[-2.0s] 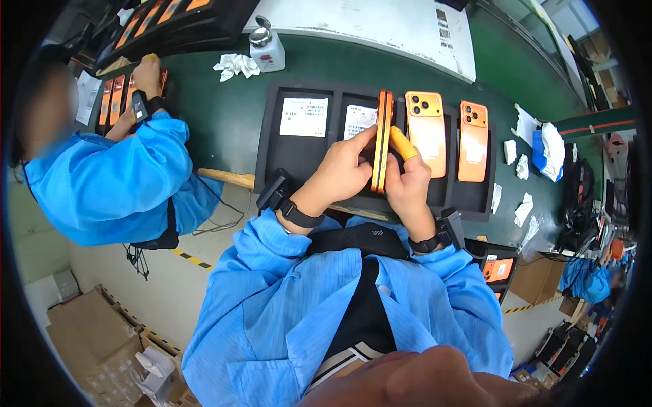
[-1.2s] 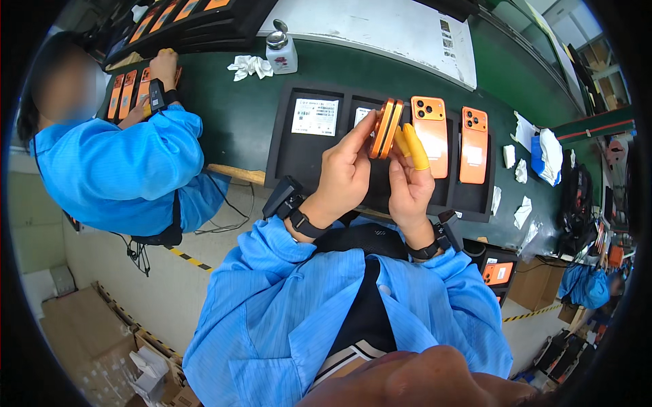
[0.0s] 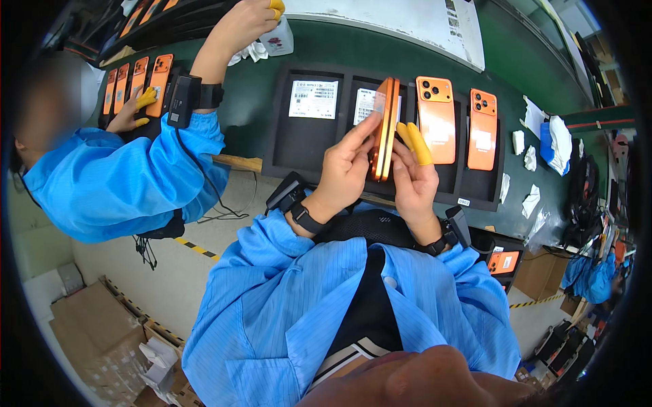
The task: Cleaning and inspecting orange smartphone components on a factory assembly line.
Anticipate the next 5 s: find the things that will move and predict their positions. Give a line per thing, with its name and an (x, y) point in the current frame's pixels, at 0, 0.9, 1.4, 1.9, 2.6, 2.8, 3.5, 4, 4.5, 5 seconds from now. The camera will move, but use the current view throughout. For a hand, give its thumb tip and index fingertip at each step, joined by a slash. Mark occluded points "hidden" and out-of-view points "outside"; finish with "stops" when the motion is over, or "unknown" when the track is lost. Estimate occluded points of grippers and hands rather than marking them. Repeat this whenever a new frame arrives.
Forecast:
orange smartphone: (382, 128) (379, 131) (381, 124) (369, 120) (372, 116) (373, 115) (370, 114) (365, 114) (382, 124) (388, 121)
orange smartphone: (391, 129) (386, 132) (389, 123) (377, 122) (381, 119) (381, 119) (379, 117) (374, 116) (392, 126) (400, 121)
small white wipe: (504, 187) (504, 187) (504, 187) (504, 187) (504, 187) (505, 185) (503, 179) (505, 164) (403, 158) (399, 151)
left hand: (365, 154)/(375, 113) (358, 144)/(373, 110) (380, 156)/(372, 109) (376, 162)/(364, 104) (369, 157)/(378, 116) (371, 156)/(379, 113) (368, 154)/(376, 113) (367, 157)/(371, 114) (388, 172)/(394, 123) (397, 171)/(402, 118)
right hand: (400, 161)/(411, 125) (391, 152)/(391, 123) (391, 150)/(391, 123) (385, 148)/(384, 124) (507, 189)/(512, 188) (501, 182)/(508, 187) (496, 177)/(501, 186) (502, 163)/(503, 162) (407, 158)/(407, 146) (412, 152)/(411, 141)

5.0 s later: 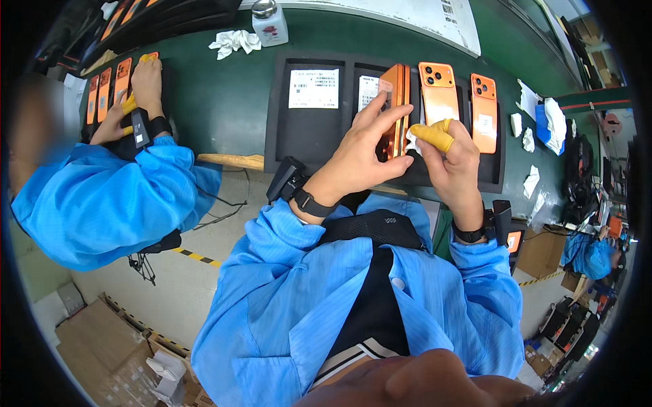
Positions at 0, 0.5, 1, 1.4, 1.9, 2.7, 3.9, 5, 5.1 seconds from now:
orange smartphone: (393, 110) (393, 110) (394, 110) (394, 112) (392, 112) (390, 108) (411, 104) (396, 100) (396, 99)
orange smartphone: (405, 110) (405, 108) (405, 110) (404, 112) (402, 113) (398, 108) (421, 105) (406, 104) (406, 103)
small white wipe: (412, 140) (407, 140) (411, 136) (476, 156) (522, 175) stops
left hand: (405, 162)/(408, 107) (404, 165)/(410, 111) (402, 167)/(408, 111) (400, 168)/(408, 113) (398, 167)/(405, 112) (393, 155)/(382, 89) (403, 158)/(402, 90) (394, 132)/(395, 65) (394, 131)/(397, 62)
right hand: (420, 141)/(420, 129) (416, 141)/(413, 129) (419, 136)/(418, 125) (526, 155)/(529, 150) (498, 147)/(501, 136) (399, 116)/(395, 94) (418, 127)/(425, 96) (413, 138)/(420, 89) (413, 138)/(421, 89)

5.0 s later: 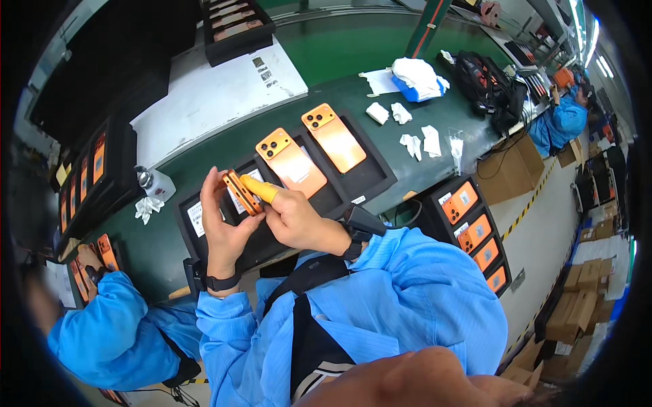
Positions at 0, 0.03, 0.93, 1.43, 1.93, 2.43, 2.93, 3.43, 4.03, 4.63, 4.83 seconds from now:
orange smartphone: (238, 194) (238, 194) (232, 193) (228, 197) (247, 186) (241, 184) (258, 194) (242, 179) (247, 193) (247, 187) (241, 187)
orange smartphone: (247, 191) (246, 191) (241, 189) (236, 192) (257, 177) (252, 177) (269, 188) (254, 171) (258, 187) (258, 180) (253, 178)
small white wipe: (411, 146) (411, 146) (404, 140) (373, 138) (255, 208) (248, 209) (230, 177) (243, 208) (231, 188) (228, 138) (348, 92)
left hand: (258, 213)/(221, 173) (258, 211)/(221, 170) (252, 207)/(223, 161) (251, 208)/(225, 164) (265, 207)/(241, 157) (263, 207)/(238, 157) (272, 208)/(249, 158) (267, 202)/(240, 156) (266, 206)/(239, 159) stops
right hand: (270, 207)/(244, 177) (270, 207)/(244, 176) (401, 142)/(410, 141) (376, 140)/(378, 137) (272, 200)/(261, 194) (262, 199)/(253, 192) (249, 178)/(245, 173) (255, 198)/(247, 192) (249, 188)/(244, 180) (246, 129)/(245, 123) (354, 92)/(355, 85)

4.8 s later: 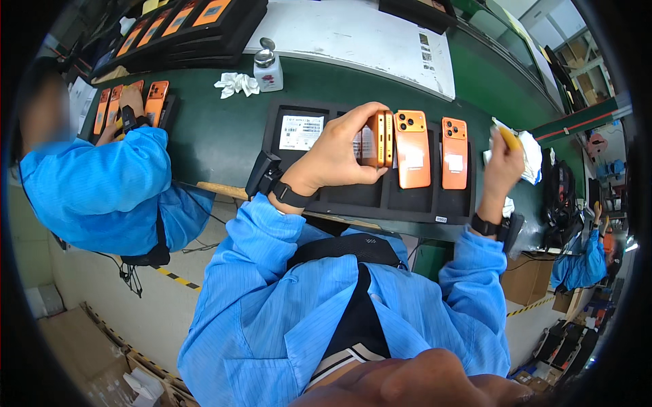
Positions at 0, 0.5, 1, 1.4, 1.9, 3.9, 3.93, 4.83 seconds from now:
orange smartphone: (378, 139) (379, 144) (374, 148) (335, 131) (301, 126) (298, 118) stops
orange smartphone: (389, 139) (390, 144) (397, 150) (405, 121) (357, 131) stops
small white wipe: (495, 132) (492, 184) stops
left hand: (378, 166)/(386, 109) (379, 171)/(389, 113) (372, 172)/(386, 113) (328, 145)/(353, 101) (304, 158)/(320, 145) (388, 223)/(384, 183) stops
right hand: (495, 134)/(499, 129) (453, 158)/(452, 145) (402, 146)/(397, 144) (423, 137)/(419, 128) (358, 172)/(357, 155) (436, 197)/(447, 174) (437, 196)/(448, 173) (438, 184)/(450, 169)

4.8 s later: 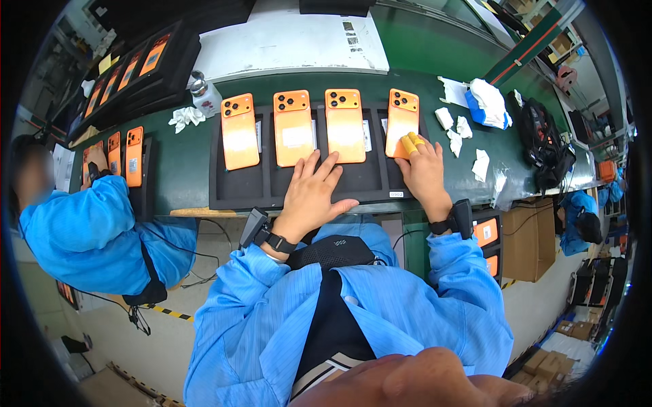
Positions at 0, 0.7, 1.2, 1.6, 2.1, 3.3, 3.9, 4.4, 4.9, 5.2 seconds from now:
clear protective film: (402, 123) (402, 123) (402, 123) (402, 123) (405, 122) (306, 124) (285, 118) (293, 119) (350, 116) (338, 113)
clear protective film: (345, 126) (345, 126) (345, 126) (345, 126) (345, 126) (345, 126) (345, 126) (352, 122) (363, 92) (400, 33)
left hand: (353, 204)/(338, 170) (349, 209)/(336, 175) (348, 209)/(336, 174) (349, 208)/(338, 174) (394, 216)/(398, 178) (320, 137)/(331, 131) (299, 144)/(312, 149) (302, 144)/(314, 150) (345, 139)/(353, 148) (339, 133)/(351, 146)
right hand: (398, 159)/(406, 141) (394, 168)/(388, 156) (393, 167)/(393, 160) (394, 160)/(397, 152) (399, 153)/(401, 147) (367, 167)/(367, 137) (353, 170)/(349, 148) (360, 151)/(360, 149) (375, 108)/(372, 113) (418, 59)/(412, 52)

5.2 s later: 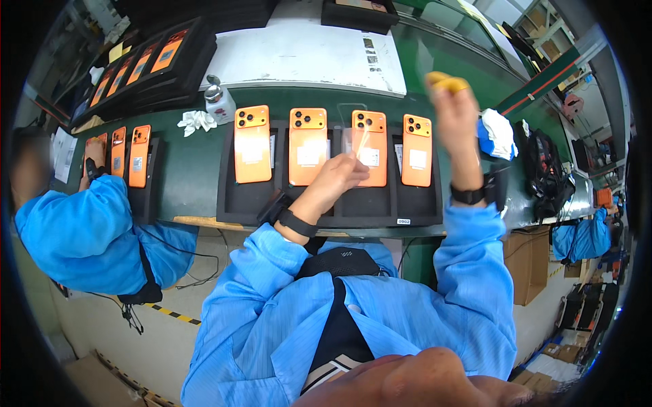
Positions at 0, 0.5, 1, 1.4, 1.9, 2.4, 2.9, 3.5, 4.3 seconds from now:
clear protective film: (354, 134) (321, 152) (244, 145) (254, 158) (265, 164) (293, 147) (240, 159) (208, 179) (188, 182)
clear protective film: (428, 63) (327, 152) (236, 149) (241, 161) (247, 167) (279, 149) (216, 167) (195, 184) (175, 184)
clear protective film: (308, 147) (308, 147) (308, 147) (308, 147) (302, 144) (392, 60) (226, 165) (202, 181) (178, 183)
left hand: (352, 154)/(362, 166) (327, 152)/(340, 155) (256, 161)/(265, 144) (261, 169)/(256, 147) (276, 171)/(288, 166) (307, 165)/(316, 163) (250, 173)/(272, 174) (199, 176)/(200, 163) (193, 186)/(203, 176)
right hand: (439, 88)/(434, 80) (369, 178)/(369, 161) (312, 197)/(304, 172) (308, 195)/(304, 178) (324, 150)/(323, 151) (411, 50)/(405, 45) (270, 207)/(261, 195) (269, 179)/(265, 157) (254, 182)/(252, 176)

